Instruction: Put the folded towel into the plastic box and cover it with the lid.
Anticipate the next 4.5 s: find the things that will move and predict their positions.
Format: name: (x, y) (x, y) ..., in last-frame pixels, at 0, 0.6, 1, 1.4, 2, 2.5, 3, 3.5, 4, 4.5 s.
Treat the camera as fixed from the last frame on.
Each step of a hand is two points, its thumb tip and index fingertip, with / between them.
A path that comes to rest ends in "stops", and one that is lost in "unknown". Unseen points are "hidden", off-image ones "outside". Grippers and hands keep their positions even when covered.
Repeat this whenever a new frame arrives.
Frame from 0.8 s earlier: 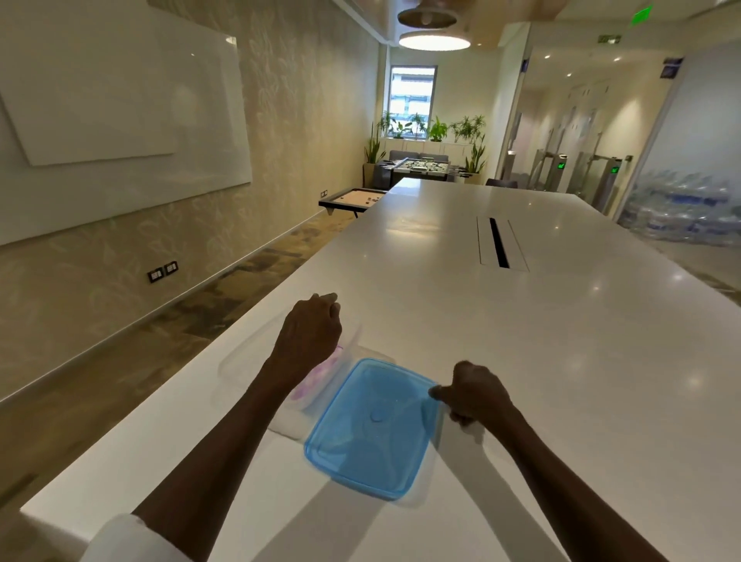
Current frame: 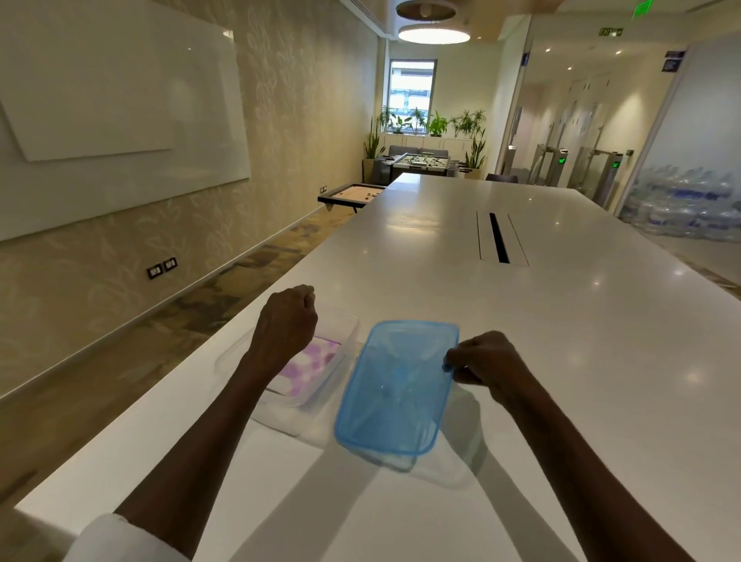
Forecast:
blue plastic lid: (398, 386) (338, 271) (310, 310) (288, 328) (288, 341) (295, 346) (295, 347) (296, 348) (295, 352) (290, 352)
left hand: (305, 292)/(311, 296) (265, 281)/(280, 287) (249, 291)/(264, 298) (247, 307)/(254, 304) (247, 324)/(251, 323) (246, 323)/(254, 326) (246, 325)/(249, 332) (280, 290)/(280, 312) (296, 298)/(281, 309) (293, 292)/(282, 304)
right hand: (450, 366)/(454, 370) (392, 288)/(395, 285) (344, 329)/(340, 332) (327, 357)/(316, 358) (327, 373)/(311, 357) (327, 394)/(315, 368) (326, 345)/(350, 311) stops

